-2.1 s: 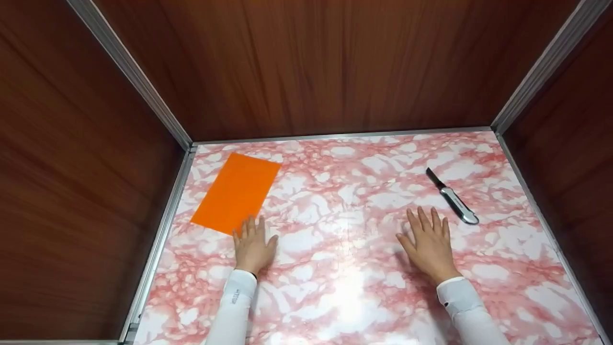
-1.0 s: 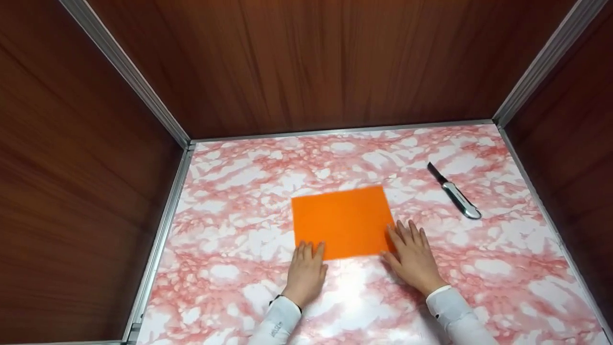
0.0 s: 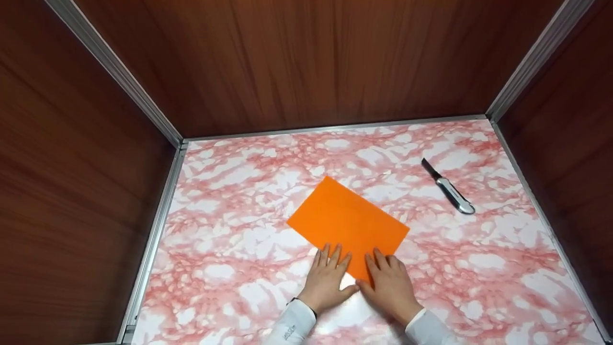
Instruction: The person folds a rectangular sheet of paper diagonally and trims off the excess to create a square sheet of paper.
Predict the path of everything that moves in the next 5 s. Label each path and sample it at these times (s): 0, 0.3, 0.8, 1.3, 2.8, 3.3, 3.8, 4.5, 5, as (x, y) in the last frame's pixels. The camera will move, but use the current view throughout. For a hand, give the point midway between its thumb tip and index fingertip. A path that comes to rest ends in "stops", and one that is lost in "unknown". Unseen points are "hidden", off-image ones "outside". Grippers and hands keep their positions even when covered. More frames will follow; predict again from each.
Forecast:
orange sheet of paper: (348, 227) (344, 228) (343, 227) (342, 227) (339, 223) (331, 215) stops
left hand: (358, 266) (352, 265) (346, 258) (343, 252) (333, 242) (332, 242) (328, 230) (342, 231) (346, 234)
right hand: (367, 263) (366, 266) (385, 246) (379, 246) (389, 239) (391, 231) (394, 224) stops

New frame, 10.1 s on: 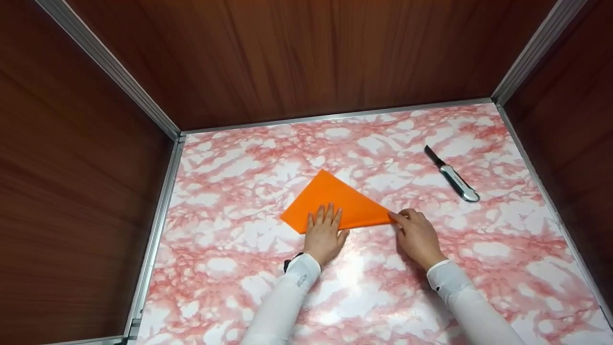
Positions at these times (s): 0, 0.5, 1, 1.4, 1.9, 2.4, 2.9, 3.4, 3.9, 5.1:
left hand: (349, 216) (352, 219) (352, 220) (351, 221) (352, 220) (357, 235) (357, 235) (356, 237) stops
right hand: (398, 217) (397, 215) (366, 221) (352, 231) stops

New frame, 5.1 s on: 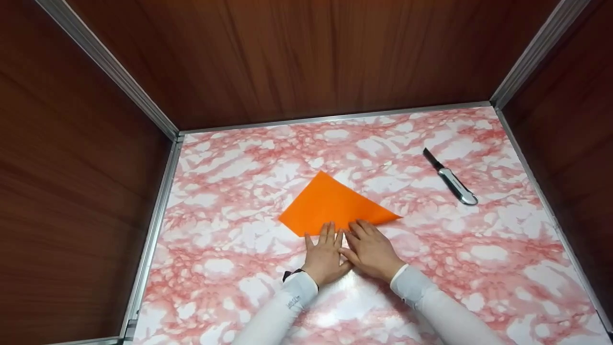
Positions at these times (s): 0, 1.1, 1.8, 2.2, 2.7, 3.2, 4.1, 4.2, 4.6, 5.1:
right hand: (349, 238) (372, 234) (393, 230) (406, 229) (413, 226) (371, 234) (365, 235) (368, 235) (373, 235) (387, 233)

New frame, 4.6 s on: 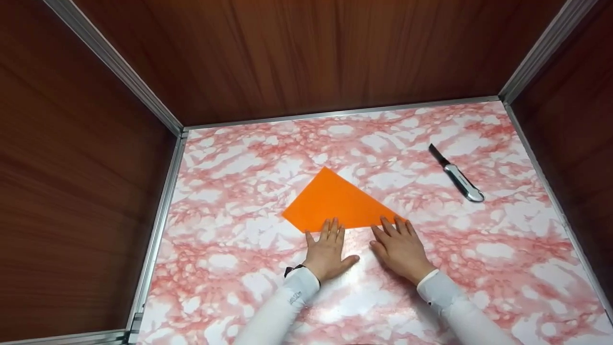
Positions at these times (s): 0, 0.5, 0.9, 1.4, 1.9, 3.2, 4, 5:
orange sheet of paper: (334, 202) (336, 201) (335, 201) (339, 201) (346, 199) (359, 207) (357, 208) (362, 201)
right hand: (377, 232) (391, 230) (399, 228) (404, 232) (399, 250) (392, 198) (378, 201) (386, 195)

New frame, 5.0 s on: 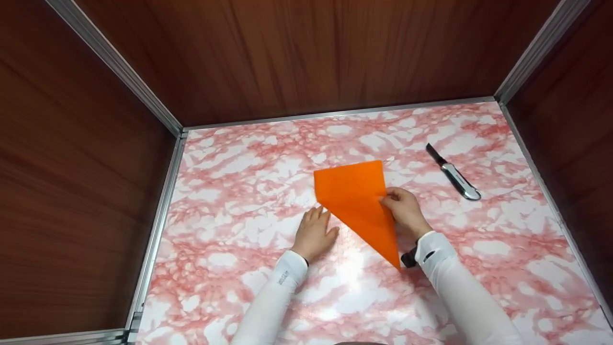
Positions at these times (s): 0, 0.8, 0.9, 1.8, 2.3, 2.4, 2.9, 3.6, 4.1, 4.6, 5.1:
orange sheet of paper: (360, 199) (363, 190) (363, 189) (369, 199) (369, 204) (370, 204) (370, 204) (375, 218) (377, 224) (378, 226) (370, 226)
left hand: (339, 215) (331, 195) (331, 195) (333, 203) (330, 205) (330, 204) (329, 202) (328, 199) (325, 198) (324, 204) (327, 204)
right hand: (384, 193) (396, 185) (397, 185) (400, 193) (401, 193) (401, 193) (403, 190) (403, 191) (405, 190) (405, 192) (399, 196)

